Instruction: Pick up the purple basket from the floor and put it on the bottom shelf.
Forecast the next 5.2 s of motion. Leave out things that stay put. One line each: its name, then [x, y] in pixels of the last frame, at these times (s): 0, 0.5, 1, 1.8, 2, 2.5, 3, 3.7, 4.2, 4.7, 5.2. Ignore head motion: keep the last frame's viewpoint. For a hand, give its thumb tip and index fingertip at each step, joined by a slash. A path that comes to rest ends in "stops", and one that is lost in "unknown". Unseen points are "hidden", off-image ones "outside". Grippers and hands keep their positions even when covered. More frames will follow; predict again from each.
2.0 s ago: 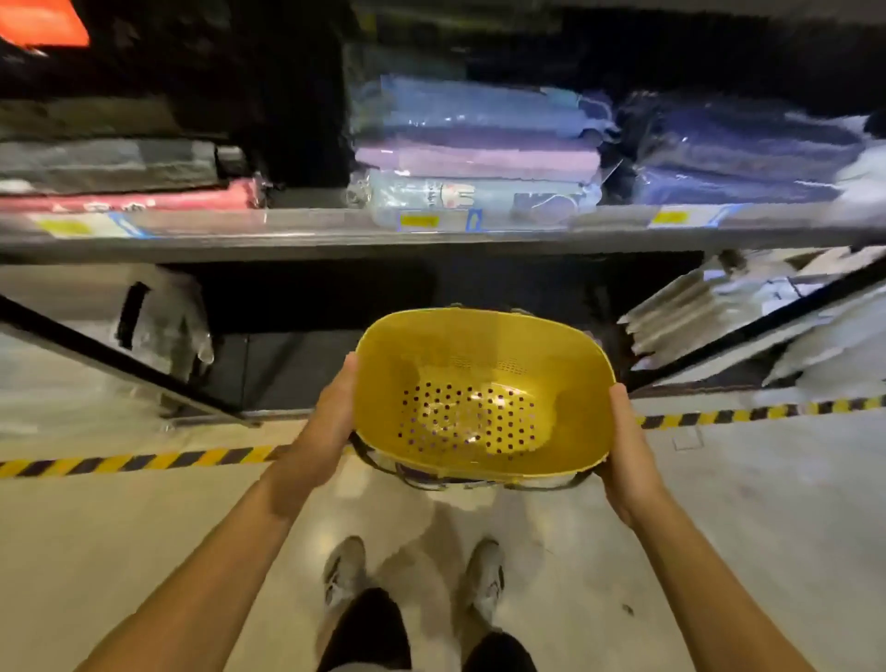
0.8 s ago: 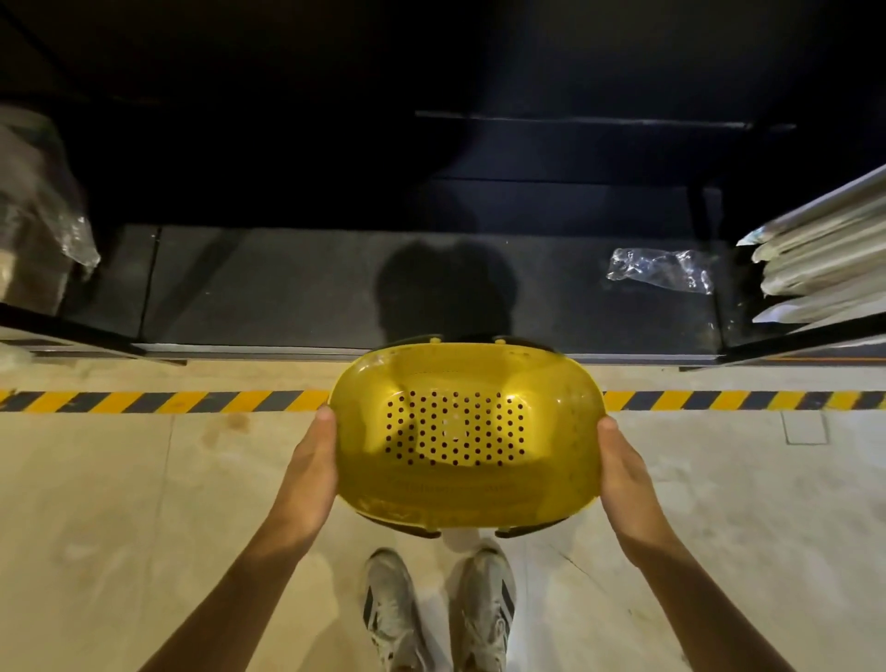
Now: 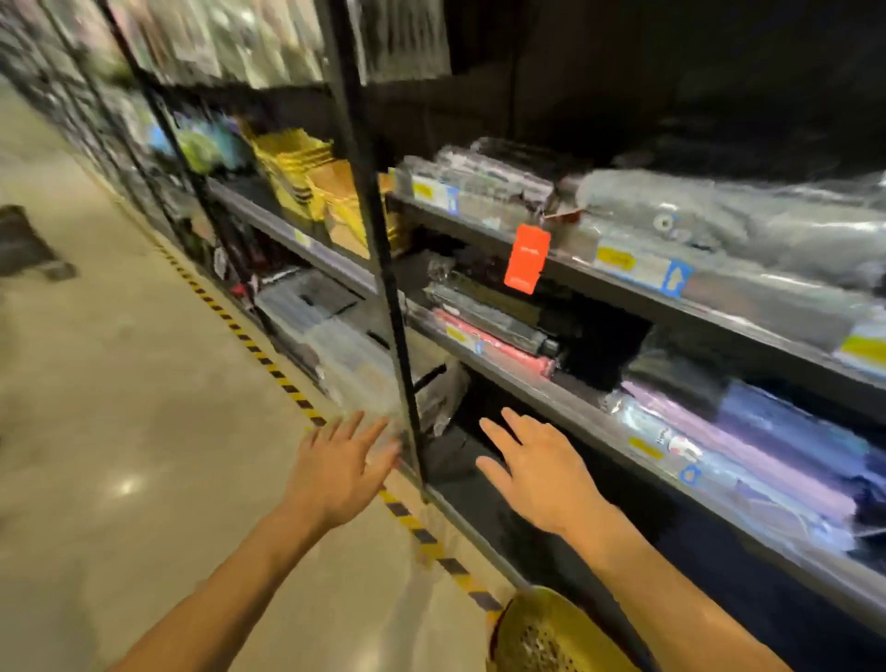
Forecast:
left hand: [402, 445]/[395, 416] outside outside outside outside outside outside outside outside outside outside
right hand: [488, 455]/[488, 417] [130, 410]/[148, 367] outside outside/[5, 270] [8, 260]/[16, 252] outside outside outside outside outside outside

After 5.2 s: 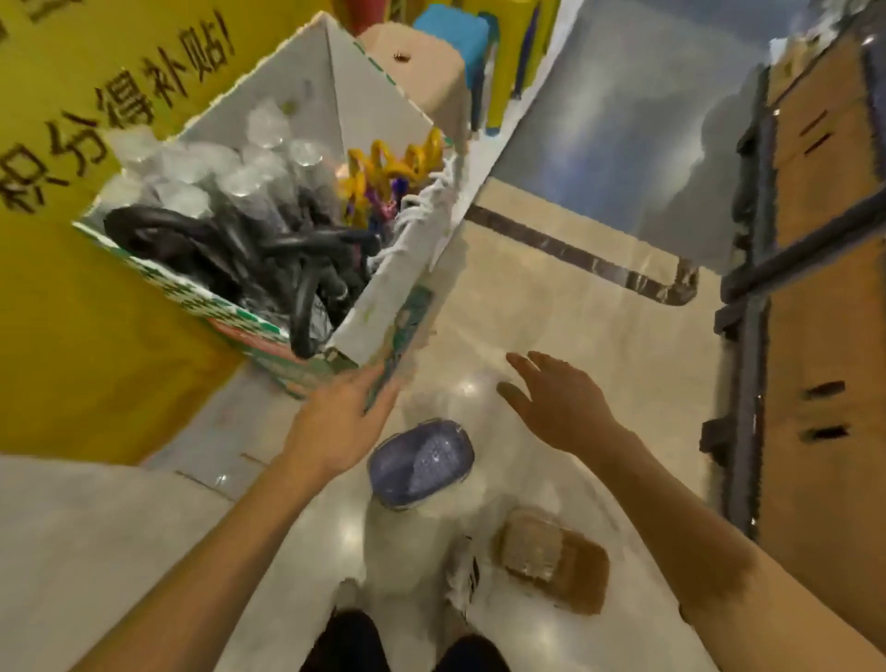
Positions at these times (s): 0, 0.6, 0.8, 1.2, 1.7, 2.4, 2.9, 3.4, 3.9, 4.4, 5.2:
purple plastic basket: [421, 463] [421, 463] [421, 463] [413, 458] [248, 550] hidden hidden hidden hidden hidden hidden
left hand: [396, 382]/[385, 373] [368, 450]/[354, 456] [366, 464]/[359, 468] [359, 464]/[374, 461] outside/[123, 636] unknown
right hand: [499, 381]/[509, 350] [471, 429]/[479, 424] [471, 428]/[473, 430] [458, 424]/[446, 429] [330, 437]/[313, 445] unknown

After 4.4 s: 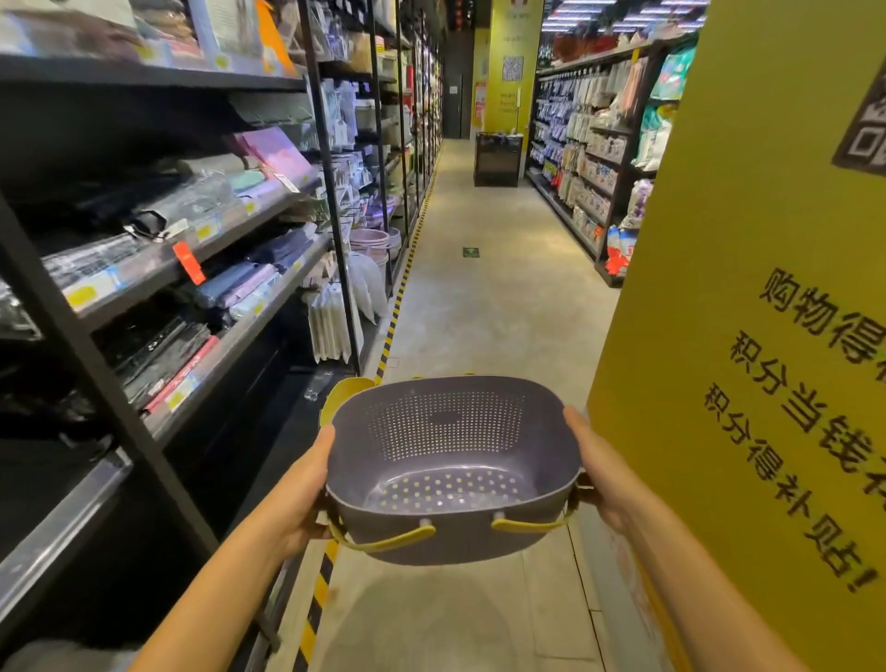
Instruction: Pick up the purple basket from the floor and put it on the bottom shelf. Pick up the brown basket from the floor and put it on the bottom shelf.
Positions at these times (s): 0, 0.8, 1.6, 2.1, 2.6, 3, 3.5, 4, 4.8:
purple plastic basket: [453, 467] [462, 307] [351, 283] [340, 330] [341, 376] [347, 399] [347, 399] [347, 399] hidden
left hand: [331, 424]/[361, 452] [394, 288]/[413, 301] [297, 291]/[308, 297] [312, 351]/[318, 356] [316, 402]/[321, 404] [325, 424]/[329, 427] [322, 407]/[312, 419] [333, 301]/[309, 342] [513, 330]/[533, 399]
right hand: [565, 410]/[539, 427] [519, 280]/[505, 292] [380, 254]/[373, 266] [348, 299]/[344, 316] [345, 347]/[346, 359] [352, 371]/[356, 382] [340, 355]/[336, 360] [321, 300]/[303, 324] [450, 355]/[428, 387]

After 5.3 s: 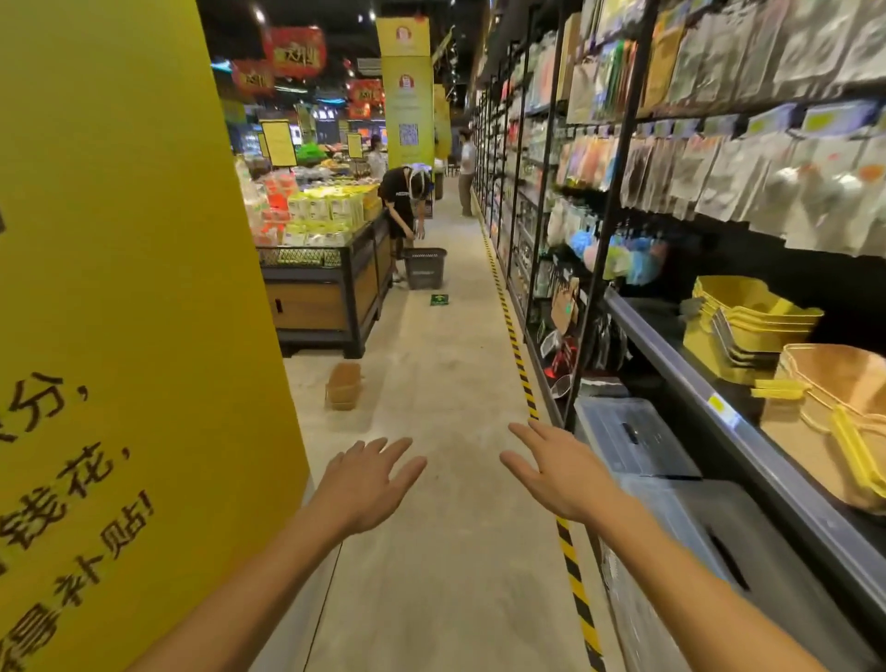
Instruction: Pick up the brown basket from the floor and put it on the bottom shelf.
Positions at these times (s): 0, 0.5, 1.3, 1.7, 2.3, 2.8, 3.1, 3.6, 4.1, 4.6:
left hand: [424, 454]/[408, 434] [482, 360]/[459, 355] [431, 273]/[417, 281] [438, 264]/[427, 266] [424, 253]/[414, 261] [381, 244]/[368, 251] [369, 244]/[355, 251] [353, 247]/[339, 253] [321, 263]/[309, 273] [314, 289]/[308, 301]
right hand: [504, 448]/[512, 418] [531, 361]/[530, 345] [476, 271]/[478, 274] [478, 266]/[480, 262] [454, 255]/[453, 251] [408, 246]/[405, 243] [394, 242]/[391, 241] [370, 241]/[364, 241] [339, 252]/[333, 254] [330, 278]/[324, 282]

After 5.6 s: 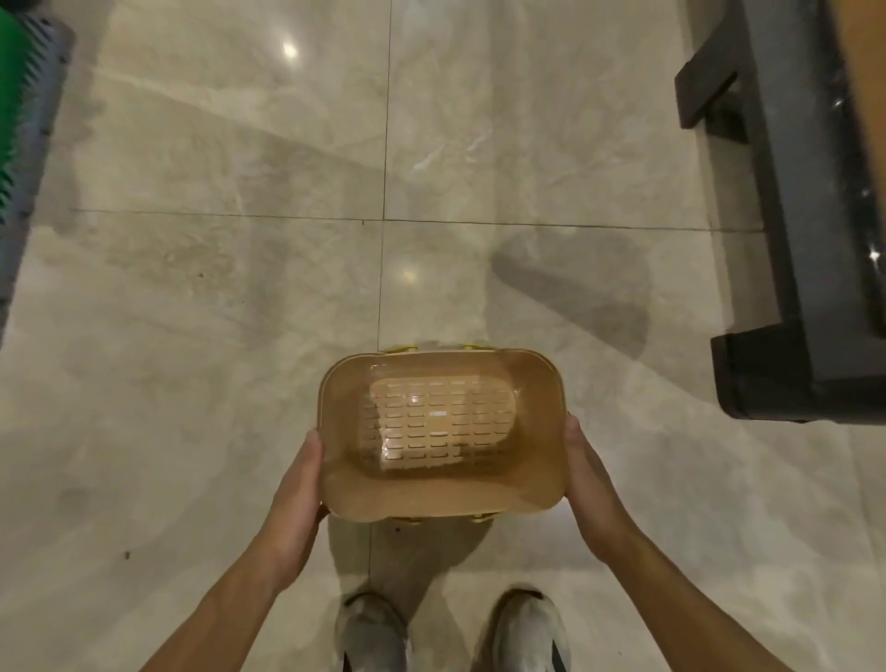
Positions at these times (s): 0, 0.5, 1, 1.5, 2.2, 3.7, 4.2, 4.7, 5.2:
brown plastic basket: [443, 434] [369, 358] hidden hidden hidden hidden hidden hidden hidden
left hand: [316, 427]/[357, 419] outside/[31, 340] unknown
right hand: [568, 416]/[531, 403] outside/[692, 169] unknown

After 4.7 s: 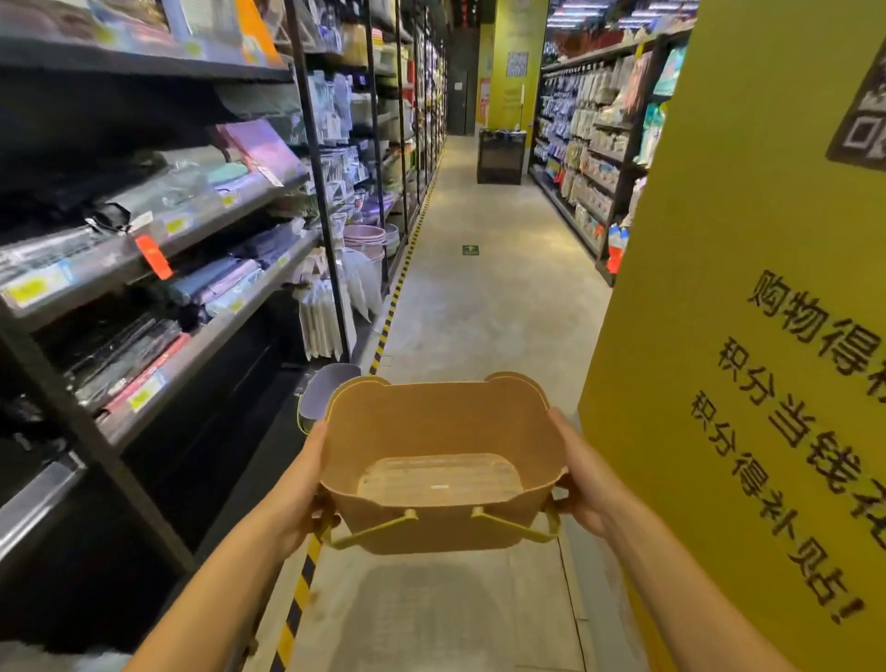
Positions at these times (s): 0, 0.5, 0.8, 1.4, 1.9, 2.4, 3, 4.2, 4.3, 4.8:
brown plastic basket: [443, 463] [464, 351] [451, 309] [420, 261] [396, 243] [337, 256] [316, 302] [328, 385] stops
left hand: [332, 411]/[365, 440] [388, 318]/[407, 349] [386, 284]/[393, 316] [362, 246]/[380, 270] [349, 234]/[363, 253] [297, 266]/[310, 269] [291, 310]/[301, 318] [308, 412]/[310, 423] [308, 412]/[310, 424] [314, 401]/[304, 413]
right hand: [549, 405]/[523, 423] [536, 307]/[518, 324] [513, 277]/[498, 294] [466, 234]/[457, 249] [422, 217]/[416, 232] [354, 229]/[347, 243] [324, 281]/[322, 289] [334, 356]/[335, 365] [334, 355]/[334, 364] [341, 346]/[336, 350]

